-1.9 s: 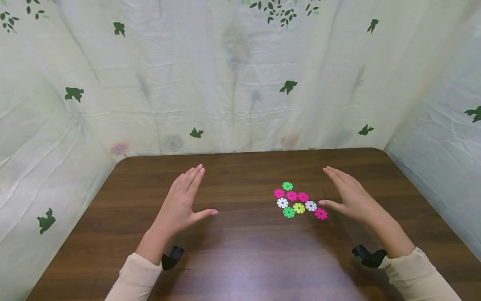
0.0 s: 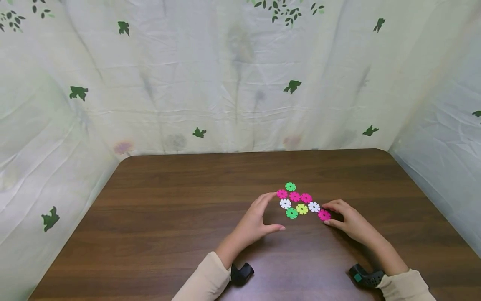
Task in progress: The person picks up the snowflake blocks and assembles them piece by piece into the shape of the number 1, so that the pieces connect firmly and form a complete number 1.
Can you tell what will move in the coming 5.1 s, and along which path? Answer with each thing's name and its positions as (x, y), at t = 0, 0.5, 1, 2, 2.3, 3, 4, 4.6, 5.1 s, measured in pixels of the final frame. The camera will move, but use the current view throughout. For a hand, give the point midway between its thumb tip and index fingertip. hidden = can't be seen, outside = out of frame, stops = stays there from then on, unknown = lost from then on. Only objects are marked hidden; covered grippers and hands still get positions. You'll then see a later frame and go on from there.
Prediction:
green snowflake block: (292, 213) (292, 213) (292, 213) (290, 212) (287, 207) (269, 196) (261, 199) stops
pink snowflake block: (324, 215) (324, 215) (324, 215) (325, 214) (324, 212) (302, 195) (273, 195) stops
left hand: (274, 210) (278, 217) (282, 216) (284, 212) (281, 208) (262, 198) (254, 200) stops
right hand: (316, 214) (316, 214) (315, 214) (316, 214) (316, 210) (296, 196) (268, 197) (268, 200) (266, 202)

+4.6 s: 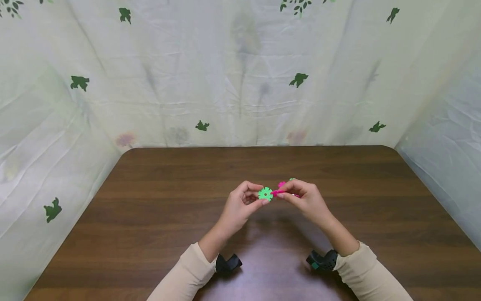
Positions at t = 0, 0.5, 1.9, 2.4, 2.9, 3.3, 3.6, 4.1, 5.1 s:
green snowflake block: (265, 195) (265, 196) (261, 201) (258, 199) stops
pink snowflake block: (277, 192) (276, 195) (272, 200) (268, 196) stops
white snowflake block: (317, 204) (317, 204) (317, 204) (317, 204) (317, 204) (317, 204) (317, 204) (317, 204) (308, 199)
left hand: (258, 195) (259, 197) (266, 201) (261, 198) stops
right hand: (272, 196) (270, 198) (267, 196) (280, 188) (300, 191) (307, 195) (308, 197) (309, 204) (302, 199)

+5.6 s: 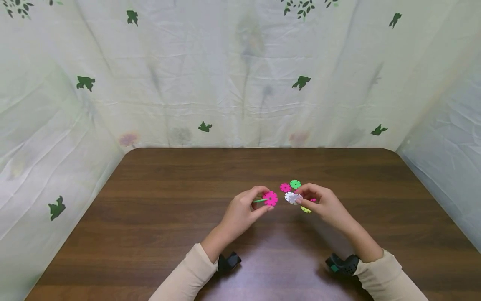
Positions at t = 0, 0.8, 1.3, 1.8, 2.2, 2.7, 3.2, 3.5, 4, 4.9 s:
white snowflake block: (295, 199) (283, 197) (282, 198) (282, 199) (281, 199) (278, 202) (274, 205) stops
right hand: (288, 199) (276, 200) (276, 200) (273, 200) (276, 198) (274, 200) (270, 201) (273, 197) (292, 197) (302, 205)

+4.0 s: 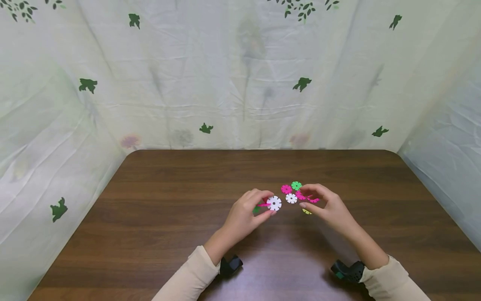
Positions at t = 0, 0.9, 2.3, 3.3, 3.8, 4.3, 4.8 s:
yellow snowflake block: (307, 211) (307, 211) (307, 203) (289, 196) (286, 199) (284, 201) (283, 202)
right hand: (293, 198) (303, 206) (300, 202) (283, 197) (281, 201) stops

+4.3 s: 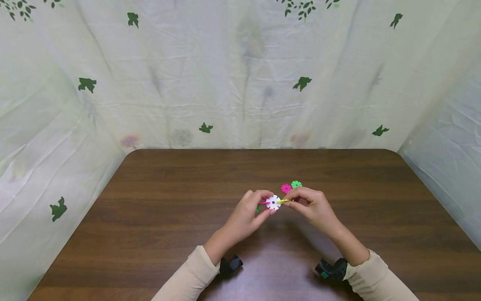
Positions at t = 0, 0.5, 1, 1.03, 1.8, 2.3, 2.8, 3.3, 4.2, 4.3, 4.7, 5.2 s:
pink snowflake block: (264, 203) (261, 204) (262, 211) (262, 211) (255, 215) stops
white snowflake block: (273, 202) (272, 203) (270, 208) (270, 208) (261, 210) stops
yellow snowflake block: (283, 201) (282, 201) (280, 206) (280, 206) (272, 208) stops
pink snowflake block: (312, 197) (312, 197) (312, 197) (312, 197) (312, 197) (312, 197) (312, 197) (312, 199) (302, 197) (298, 199) (288, 203) (282, 205)
right hand: (278, 203) (277, 202) (274, 205) (274, 205) (280, 198) (300, 191) (304, 194) (305, 198) (294, 197) (291, 198) (281, 204) (276, 208)

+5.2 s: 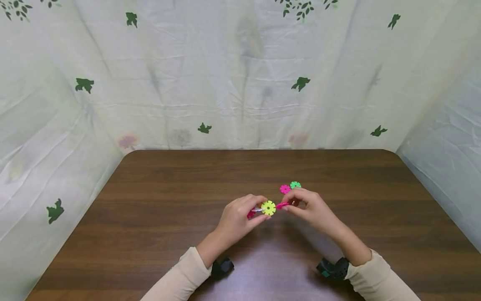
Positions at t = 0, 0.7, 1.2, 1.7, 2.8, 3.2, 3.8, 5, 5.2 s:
yellow snowflake block: (268, 208) (269, 210) (268, 209) (268, 210) (260, 210) (259, 209) stops
pink snowflake block: (282, 205) (279, 209) (278, 206) (278, 208) (270, 210) (270, 208) (270, 206) stops
right hand: (276, 208) (273, 211) (274, 209) (273, 208) (276, 198) (291, 189) (294, 193) (289, 191) (285, 193)

